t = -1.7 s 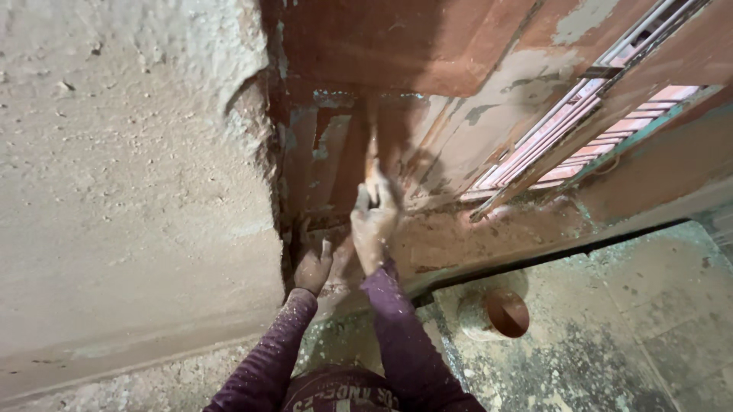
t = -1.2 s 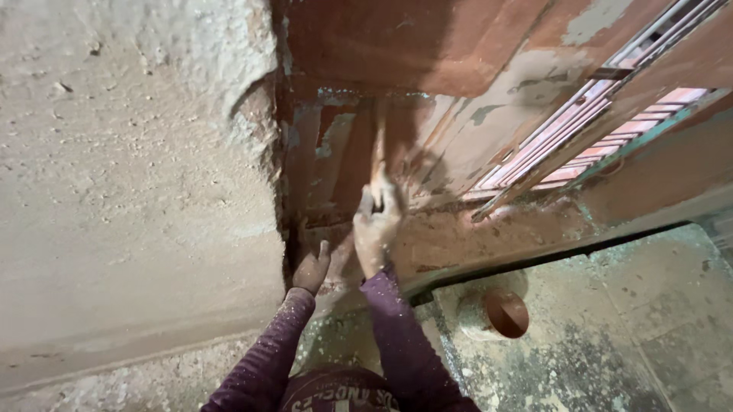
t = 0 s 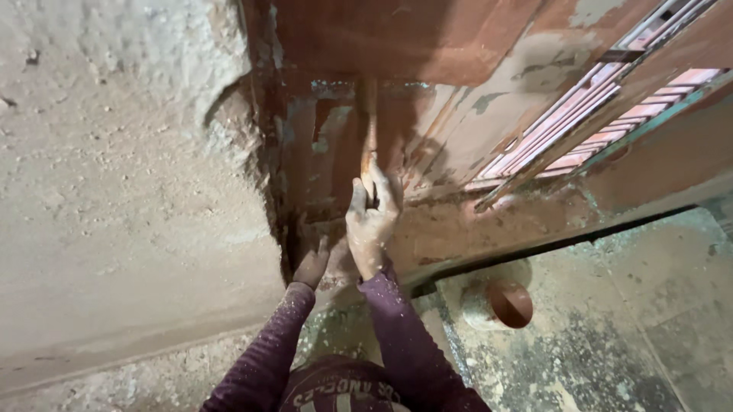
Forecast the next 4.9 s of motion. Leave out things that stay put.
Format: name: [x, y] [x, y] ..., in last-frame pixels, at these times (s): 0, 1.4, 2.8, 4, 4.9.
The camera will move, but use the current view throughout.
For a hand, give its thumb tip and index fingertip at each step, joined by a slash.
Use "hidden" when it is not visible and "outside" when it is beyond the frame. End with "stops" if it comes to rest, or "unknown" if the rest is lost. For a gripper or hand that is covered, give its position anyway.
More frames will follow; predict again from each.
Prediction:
wide paintbrush with orange handle: [370, 137] [358, 207] [354, 198] [359, 188] [383, 175]
left hand: [327, 238]/[320, 252] [329, 234]/[304, 208] [325, 227]/[310, 215] [321, 231]/[314, 244] [345, 230]/[325, 216]
right hand: [355, 197]/[362, 183] [346, 205]/[354, 186] [342, 211]/[350, 193] [365, 198]/[363, 191] [385, 198]/[391, 181]

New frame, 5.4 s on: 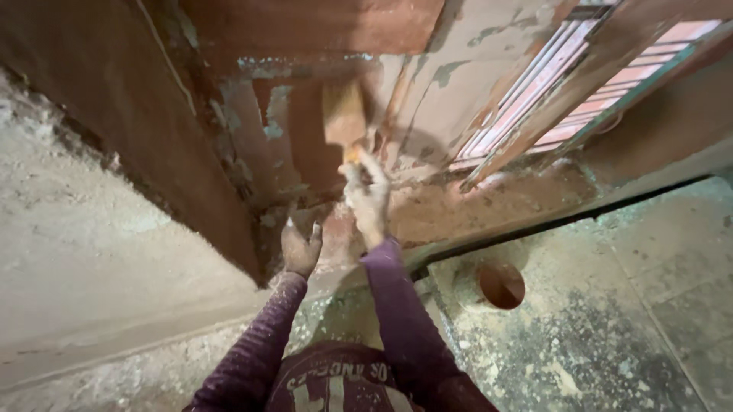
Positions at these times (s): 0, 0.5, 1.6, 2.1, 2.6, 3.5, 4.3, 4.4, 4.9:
wide paintbrush with orange handle: [347, 129] [353, 129] [363, 226] [423, 299] [463, 316] [485, 300] [490, 295] [489, 296] [486, 306]
left hand: [317, 225]/[294, 205] [300, 229]/[276, 217] [316, 245]/[309, 222] [380, 290]/[373, 262] [434, 316]/[434, 299] [446, 309]/[465, 293] [444, 298]/[460, 286] [447, 300]/[463, 286] [447, 317]/[454, 300]
right hand: [348, 180]/[355, 163] [348, 183]/[356, 167] [353, 238]/[357, 235] [413, 308]/[424, 305] [453, 315]/[452, 320] [482, 311]/[483, 318] [489, 292]/[484, 295] [489, 300]/[486, 301] [478, 327]/[484, 323]

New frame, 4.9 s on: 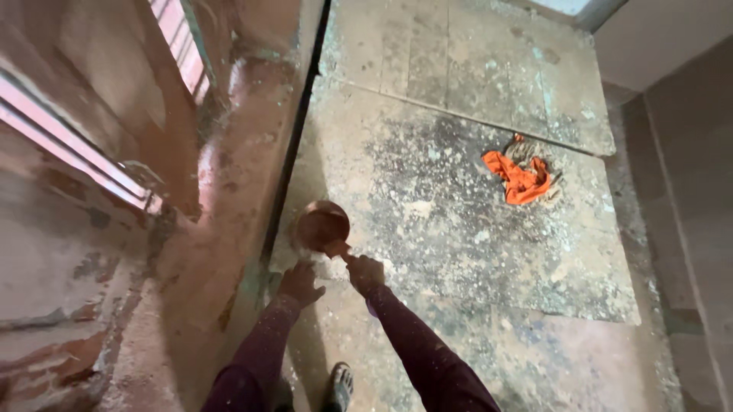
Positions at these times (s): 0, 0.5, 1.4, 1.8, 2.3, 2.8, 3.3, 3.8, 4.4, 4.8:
wide paintbrush with orange handle: [334, 247] [337, 253] [336, 249] [352, 262] [322, 220] [123, 388] outside outside outside outside
left hand: [324, 290]/[313, 269] [325, 280]/[311, 247] [329, 291]/[313, 254] [309, 306]/[282, 275] [253, 368]/[209, 351] outside outside outside outside outside
right hand: [347, 267]/[347, 258] [344, 268]/[346, 266] [349, 264]/[343, 257] [371, 281]/[364, 265] [322, 244]/[330, 226] [168, 409]/[162, 382] outside outside outside outside

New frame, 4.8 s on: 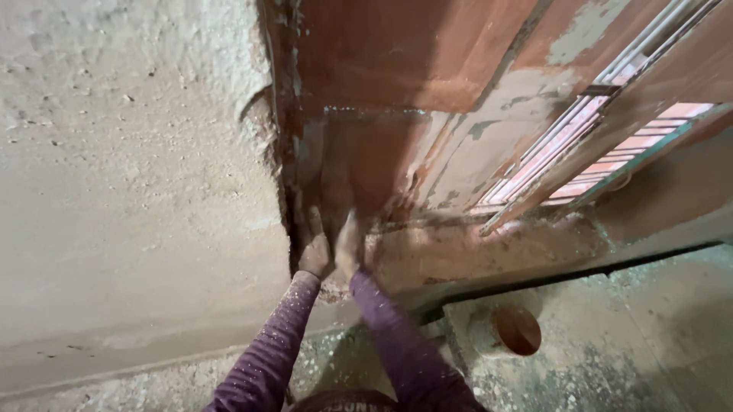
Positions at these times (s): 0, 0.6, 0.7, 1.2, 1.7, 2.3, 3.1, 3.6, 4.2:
wide paintbrush with orange handle: [338, 197] [337, 207] [333, 236] [334, 222] [340, 195] [337, 211] [332, 238] [336, 244] [337, 227]
left hand: [328, 237]/[323, 219] [323, 237]/[318, 225] [327, 237]/[323, 211] [331, 240]/[309, 212] [337, 239]/[327, 213] [326, 246]/[307, 221] [316, 253]/[305, 236] [321, 254]/[303, 239] [327, 239]/[318, 225]
right hand: [339, 216]/[346, 206] [339, 213]/[347, 197] [336, 220]/[341, 202] [334, 216]/[342, 204] [337, 228]/[345, 214] [335, 233]/[344, 221] [323, 239]/[333, 232] [331, 241]/[335, 233] [330, 233]/[333, 222]

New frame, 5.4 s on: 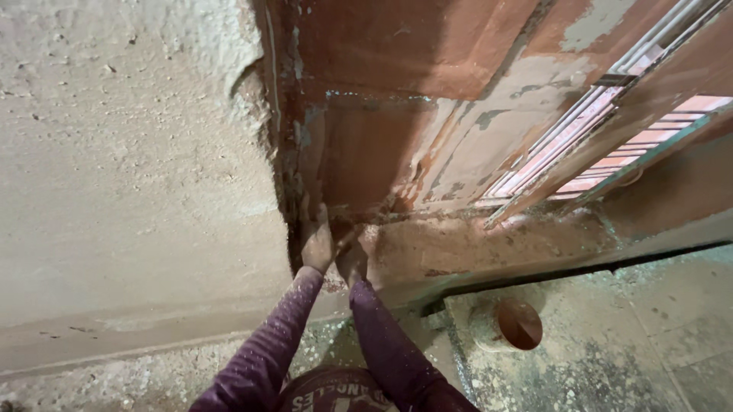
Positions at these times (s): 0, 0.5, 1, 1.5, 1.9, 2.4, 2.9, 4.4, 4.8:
wide paintbrush with orange handle: [342, 236] [350, 220] [361, 148] [364, 124] [337, 216] [335, 229] [337, 198] [340, 176] [333, 214]
left hand: [331, 230]/[321, 201] [335, 217]/[339, 223] [327, 225]/[331, 234] [326, 222]/[328, 222] [323, 213]/[318, 192] [322, 227]/[307, 195] [327, 233]/[307, 208] [321, 239]/[307, 213] [329, 236]/[308, 211]
right hand: [334, 238]/[343, 226] [347, 217]/[355, 210] [358, 188]/[370, 175] [359, 183]/[369, 168] [335, 222]/[339, 208] [329, 226]/[339, 219] [337, 205]/[346, 194] [340, 209]/[347, 193] [328, 215]/[339, 204]

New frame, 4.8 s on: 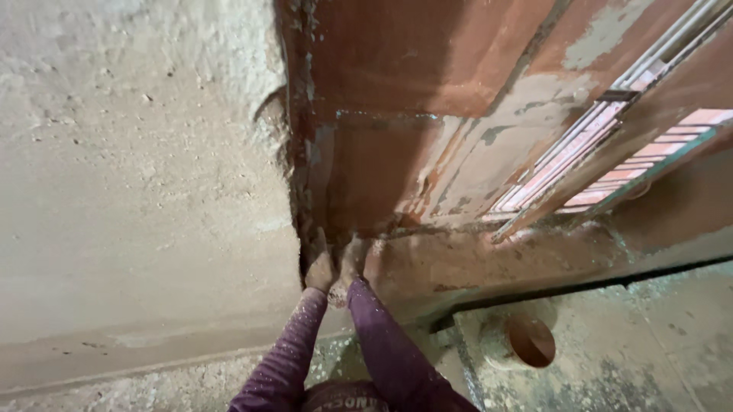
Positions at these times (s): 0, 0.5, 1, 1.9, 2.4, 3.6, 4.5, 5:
wide paintbrush with orange handle: [341, 229] [346, 188] [354, 163] [348, 229] [343, 243] [345, 242] [345, 253] [347, 252]
left hand: [338, 252]/[317, 227] [329, 255]/[323, 235] [333, 245]/[323, 223] [324, 258]/[313, 234] [335, 246]/[320, 220] [330, 245]/[322, 223] [323, 244]/[317, 225] [324, 254]/[319, 234]
right hand: [337, 231]/[348, 219] [343, 218]/[352, 207] [350, 206]/[360, 193] [342, 240]/[352, 224] [343, 237]/[350, 222] [346, 236]/[350, 226] [354, 248]/[350, 241] [349, 251]/[348, 238]

